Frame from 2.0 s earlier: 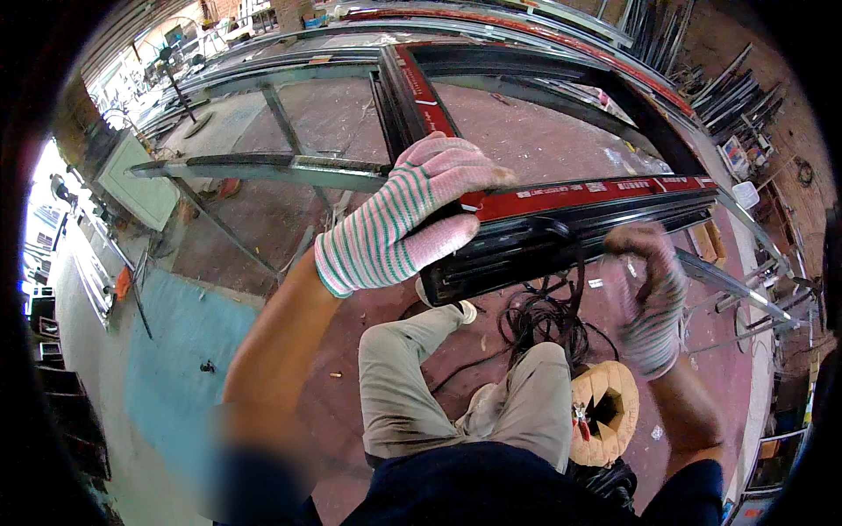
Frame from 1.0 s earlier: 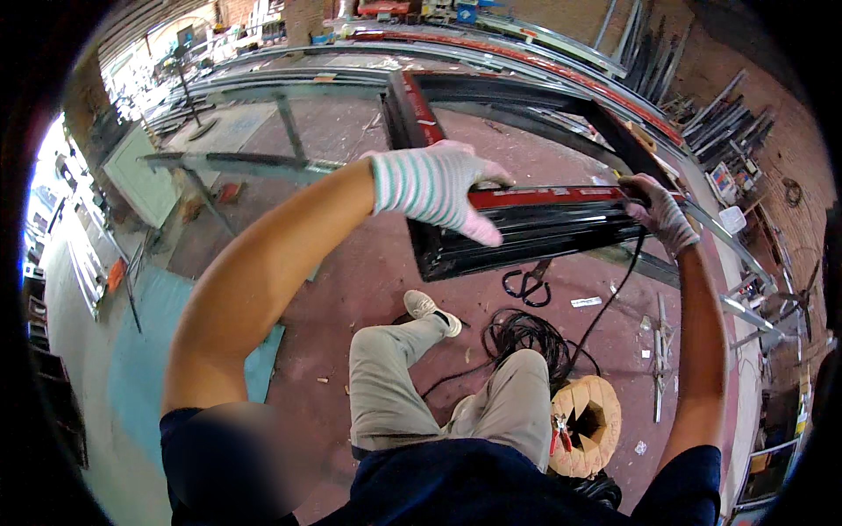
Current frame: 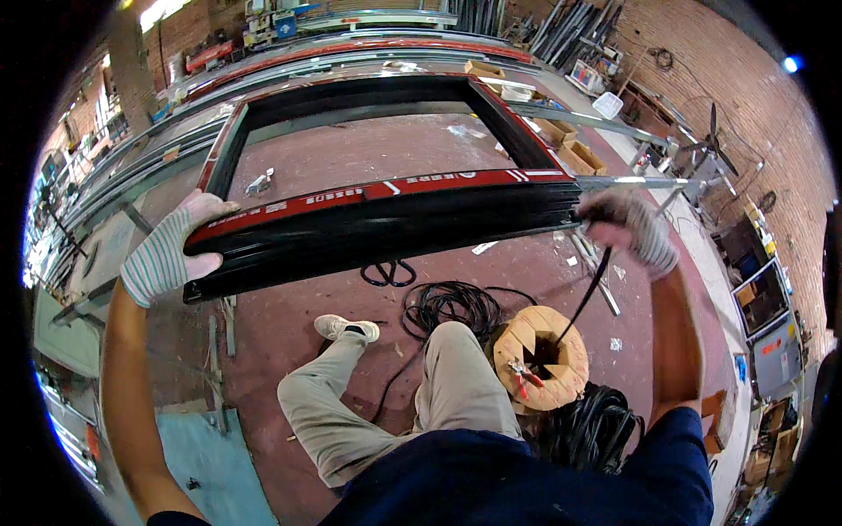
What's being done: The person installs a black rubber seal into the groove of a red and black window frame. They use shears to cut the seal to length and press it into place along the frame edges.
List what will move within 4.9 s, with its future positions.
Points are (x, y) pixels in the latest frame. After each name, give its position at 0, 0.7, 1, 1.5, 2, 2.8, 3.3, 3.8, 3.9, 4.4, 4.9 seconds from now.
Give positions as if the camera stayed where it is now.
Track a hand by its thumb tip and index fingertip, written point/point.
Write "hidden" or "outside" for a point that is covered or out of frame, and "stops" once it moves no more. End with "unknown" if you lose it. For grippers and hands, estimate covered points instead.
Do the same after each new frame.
red and black window frame: (388, 188) (386, 186) (352, 193) (343, 192) (317, 170) (291, 170) (296, 173) (284, 181) (280, 181) (288, 182) (310, 178)
black rubber seal strip: (603, 263) (578, 250) (494, 273) (342, 273) (340, 276) (333, 261) (333, 264) (343, 272) (341, 274) (349, 271) (368, 270)
left hand: (221, 265)/(231, 209) (225, 221)/(234, 203) (233, 239)/(234, 209) (242, 229)/(242, 206) (183, 206)/(208, 191) (154, 228)/(204, 196) (214, 258)/(188, 225) (217, 253)/(186, 236) (217, 255)/(185, 240) (205, 254)/(178, 239) (256, 223)/(248, 200)
right hand: (593, 230)/(583, 208) (590, 253)/(582, 241) (565, 284)/(549, 247) (401, 246)/(387, 206) (260, 224)/(275, 201) (233, 230)/(252, 209) (240, 229)/(264, 206) (269, 220)/(278, 194) (273, 222)/(278, 191) (278, 218)/(280, 192) (286, 213)/(288, 188)

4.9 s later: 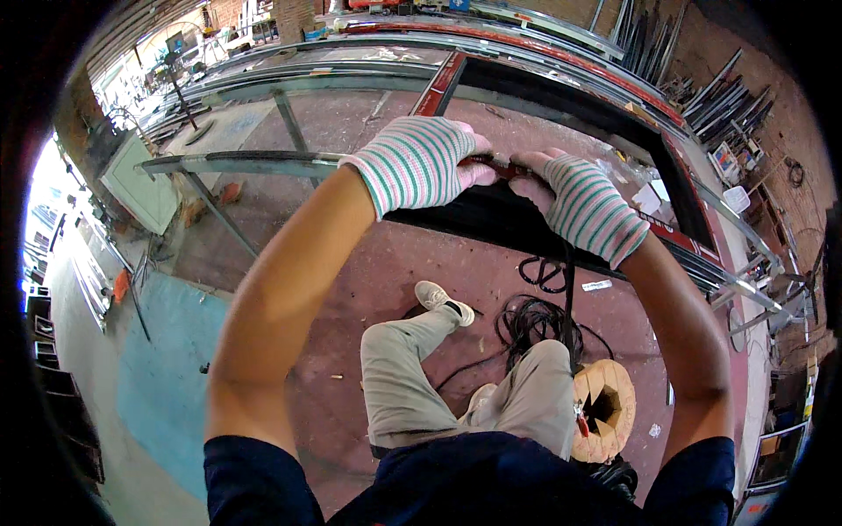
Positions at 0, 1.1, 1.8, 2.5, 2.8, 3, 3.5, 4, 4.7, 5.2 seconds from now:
red and black window frame: (553, 164) (572, 190) (576, 194) (588, 199) (591, 201) (600, 203) (579, 197) (567, 191) (569, 193) (561, 187)
black rubber seal strip: (570, 270) (652, 223) (669, 317) (669, 310) (666, 312) (668, 308) (698, 340) (697, 338) stops
left hand: (484, 175)/(474, 149) (508, 187)/(492, 159) (523, 190)/(511, 162) (564, 199)/(540, 172) (583, 207)/(559, 179) (582, 205)/(564, 178) (504, 181)/(503, 156) (518, 187)/(508, 159) (536, 197)/(526, 167) (506, 181)/(501, 156)
right hand: (520, 182)/(522, 161) (670, 242)/(658, 238) (664, 242)/(656, 236) (663, 238)/(654, 237) (662, 236)/(653, 235) (663, 236)/(653, 234) (699, 287)/(690, 283) (700, 282)/(692, 278) (701, 286)/(697, 275) (695, 287)/(690, 279)

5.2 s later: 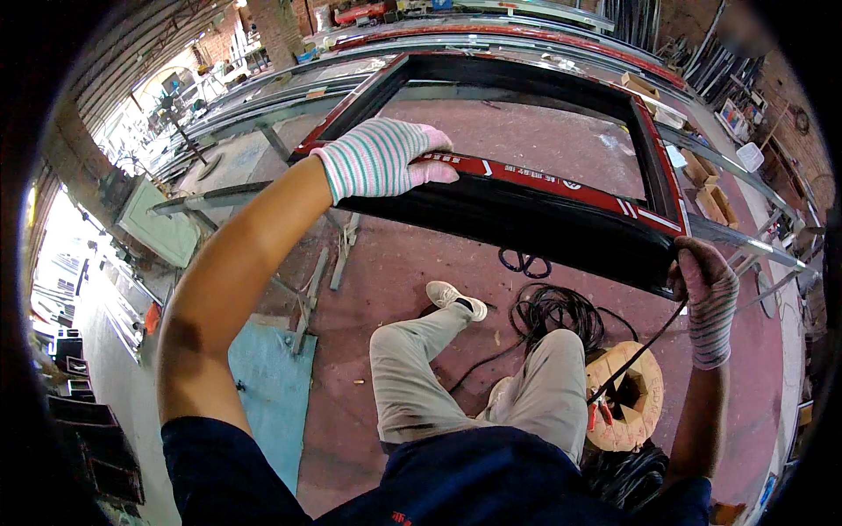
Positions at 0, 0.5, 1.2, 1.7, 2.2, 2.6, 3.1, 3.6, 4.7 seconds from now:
red and black window frame: (500, 168) (506, 170) (490, 160) (482, 156) (481, 167) (486, 165) (504, 172) (511, 177) (603, 189)
black rubber seal strip: (678, 313) (680, 312) (664, 340) (673, 325) (680, 328) (683, 326) (684, 327) (683, 304) (635, 300)
left hand: (444, 174)/(441, 150) (425, 169)/(423, 148) (430, 173)/(414, 154) (403, 166)/(391, 149) (331, 142)/(333, 125) (322, 155)/(326, 133) (358, 163)/(366, 143) (332, 156)/(348, 136) (677, 240)/(679, 235)
right hand: (682, 253)/(677, 244) (684, 252)/(679, 244) (693, 251)/(692, 239) (685, 248)/(687, 236) (692, 273)/(691, 253) (695, 280)/(700, 258) (692, 283)/(695, 264) (700, 307)/(698, 285) (672, 306)/(667, 286)

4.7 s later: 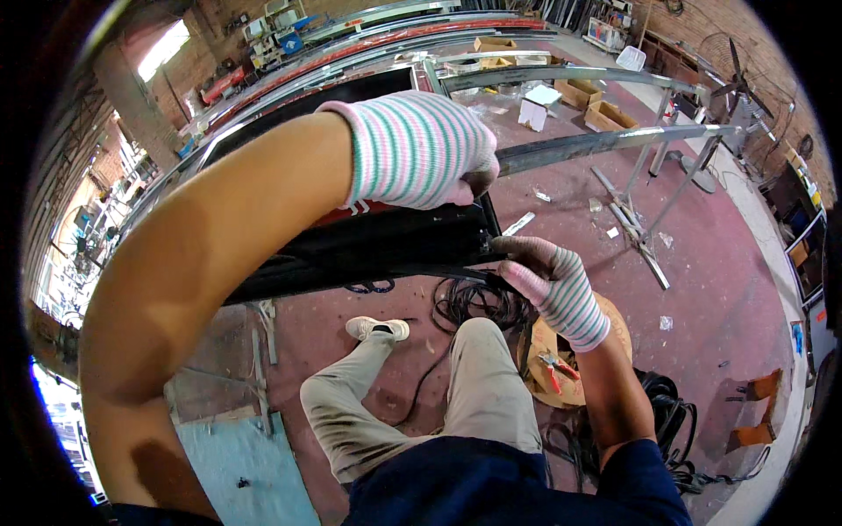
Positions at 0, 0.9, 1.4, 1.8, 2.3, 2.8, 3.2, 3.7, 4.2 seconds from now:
red and black window frame: (335, 197) (336, 193) (323, 190) (321, 180) (304, 197) (300, 213) (298, 216) (273, 203) (282, 203)
black rubber seal strip: (474, 274) (472, 274) (476, 277) (483, 268) (385, 310) stops
left hand: (461, 194)/(467, 186) (467, 194)/(469, 186) (473, 211)/(469, 195) (446, 188)/(444, 174) (404, 164)/(389, 180) (412, 167)/(393, 182) (401, 158)/(386, 169) (432, 163)/(421, 152) (432, 161)/(421, 154)
right hand: (510, 263)/(499, 242) (506, 265)/(495, 244) (506, 267)/(497, 244) (516, 258)/(509, 241) (484, 221)/(486, 190) (491, 219)/(488, 203) (491, 202)/(501, 179) (551, 196)/(540, 176) (556, 194)/(553, 168)

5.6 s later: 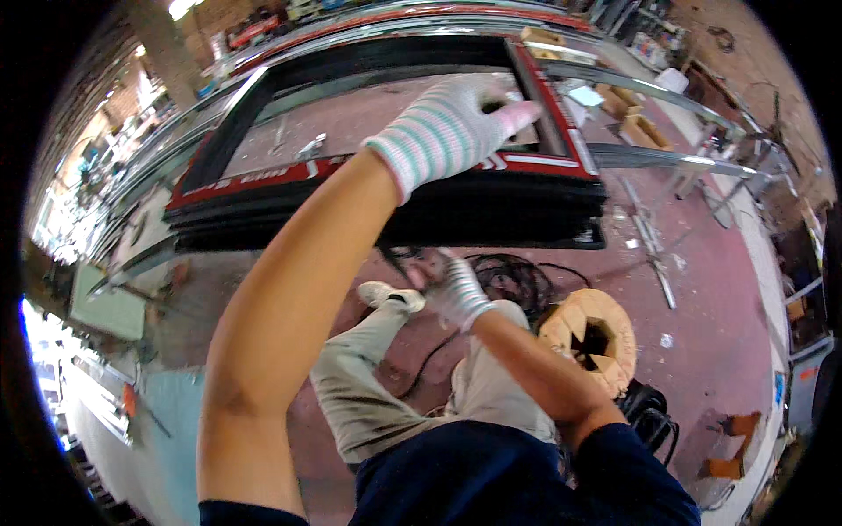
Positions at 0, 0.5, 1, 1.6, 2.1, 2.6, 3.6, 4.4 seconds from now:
red and black window frame: (375, 158) (411, 154) (419, 152) (448, 147) (448, 150) (439, 150) (445, 148) (446, 150)
black-handled shears: hidden (458, 266) (597, 323) (649, 264) (656, 253) (702, 276) (699, 267) (649, 269)
left hand: (543, 114)/(514, 122) (521, 115)/(497, 130) (525, 135)/(494, 144) (523, 146)/(488, 150) stops
right hand: (431, 246)/(417, 247) (443, 266)/(460, 259) (591, 325)/(569, 327) (676, 287)/(559, 305) (667, 273)/(571, 303) (713, 290)/(636, 277) (711, 293)/(630, 269) (662, 281)/(568, 336)

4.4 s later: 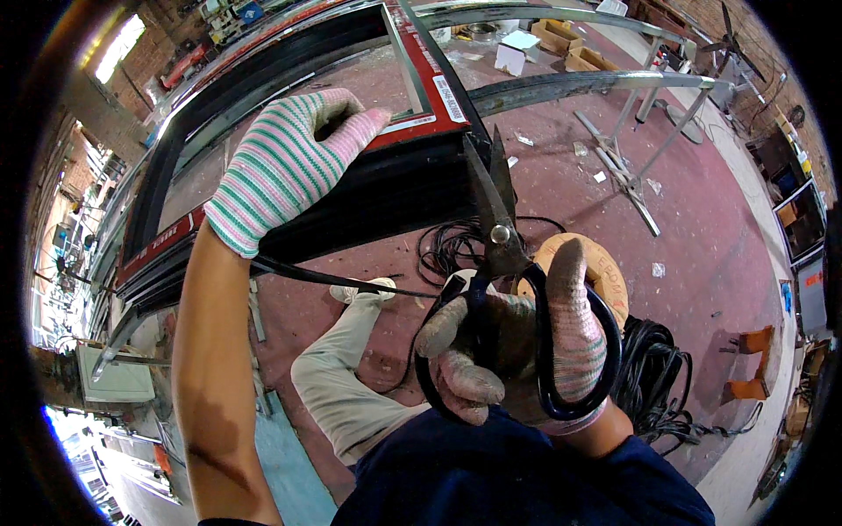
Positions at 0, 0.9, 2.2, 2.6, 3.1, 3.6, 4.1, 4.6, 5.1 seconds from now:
red and black window frame: (289, 158) (290, 157) (294, 156) (295, 155) (291, 159) (280, 176) stops
black rubber seal strip: (349, 283) (349, 283) (349, 283) (349, 283) (349, 283) (349, 283) (349, 283) (393, 249) (530, 169)
black-handled shears: (501, 250) (528, 244) (525, 240) (521, 242) (559, 246) (501, 387) (525, 356) (582, 304) (617, 336)
left hand: (378, 119)/(350, 131) (373, 122)/(359, 135) (374, 125)/(358, 136) (378, 125)/(358, 135) (371, 128)/(360, 132) (509, 317)/(501, 301) (364, 334)/(345, 308) (503, 286)/(498, 271) (582, 186)/(592, 192)
right hand: (591, 236)/(444, 342) (589, 230)/(489, 259) (574, 210)/(497, 351) (577, 214)/(496, 357) (614, 250)/(479, 311) (518, 420)/(477, 416) (522, 387)/(492, 393) (555, 322)/(543, 303) (593, 343)/(558, 344)

